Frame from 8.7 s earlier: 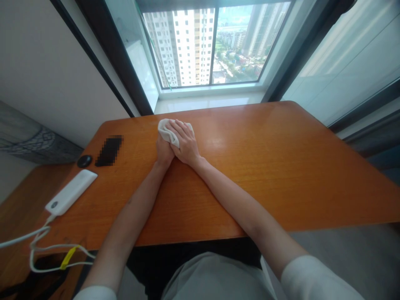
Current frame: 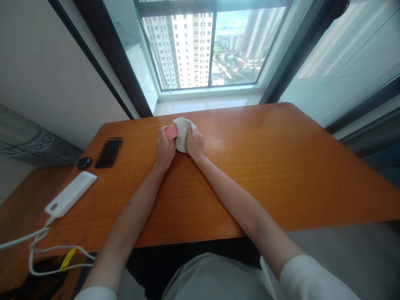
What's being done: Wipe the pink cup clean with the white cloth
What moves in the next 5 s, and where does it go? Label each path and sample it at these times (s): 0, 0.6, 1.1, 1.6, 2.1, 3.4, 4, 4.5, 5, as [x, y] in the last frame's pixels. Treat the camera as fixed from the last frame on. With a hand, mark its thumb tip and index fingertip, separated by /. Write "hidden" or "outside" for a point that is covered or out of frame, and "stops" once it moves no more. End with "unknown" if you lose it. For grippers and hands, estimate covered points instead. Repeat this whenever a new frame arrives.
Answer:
white cloth: [183, 133] [186, 130] [185, 126] [183, 134] [183, 128] [180, 130] [187, 132] [179, 132] [174, 132]
right hand: [188, 127]/[185, 122] [189, 128]/[187, 118] [184, 131]/[182, 118] [187, 126]/[183, 135] [186, 129]/[184, 119] [186, 128]/[181, 122] [190, 126]/[184, 126] [183, 130]/[179, 124] [181, 132]/[177, 122]

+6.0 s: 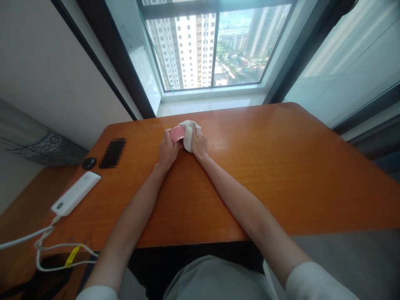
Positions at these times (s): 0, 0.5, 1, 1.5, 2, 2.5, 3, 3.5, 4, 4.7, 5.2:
white cloth: [189, 134] [190, 133] [176, 132] [180, 130] [177, 131] stops
right hand: [192, 127]/[186, 127] [197, 125]/[195, 120] [175, 139]/[172, 122] [178, 137]/[175, 124] [175, 140]/[171, 127] [172, 143]/[167, 129] [172, 143]/[166, 130] [174, 142]/[169, 128] [177, 139]/[172, 126] [174, 143]/[170, 127] [173, 143]/[170, 128]

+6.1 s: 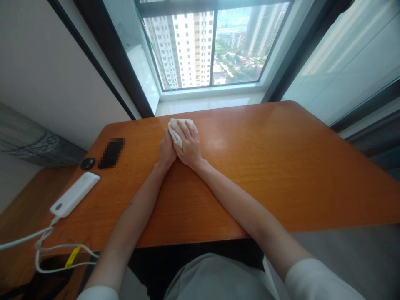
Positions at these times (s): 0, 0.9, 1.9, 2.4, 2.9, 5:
white cloth: [177, 131] [189, 128] [180, 130] [179, 131] stops
left hand: [179, 137]/[174, 132] [179, 138]/[174, 131] [182, 145]/[182, 136] [181, 139]/[177, 130] [180, 136]/[177, 129] [181, 142]/[179, 136]
right hand: [175, 140]/[172, 126] [191, 126]/[187, 123] [176, 136]/[175, 124] [176, 136]/[175, 124] [177, 135]/[175, 123] [170, 145]/[164, 130]

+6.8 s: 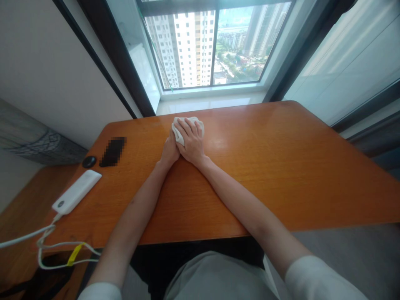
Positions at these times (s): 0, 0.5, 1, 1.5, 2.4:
white cloth: [184, 129] [196, 128] [178, 130] [186, 125] [195, 125]
right hand: [176, 139]/[173, 124] [200, 123]/[193, 128] [169, 147]/[163, 132] [186, 129]/[185, 118] [195, 125]/[195, 118]

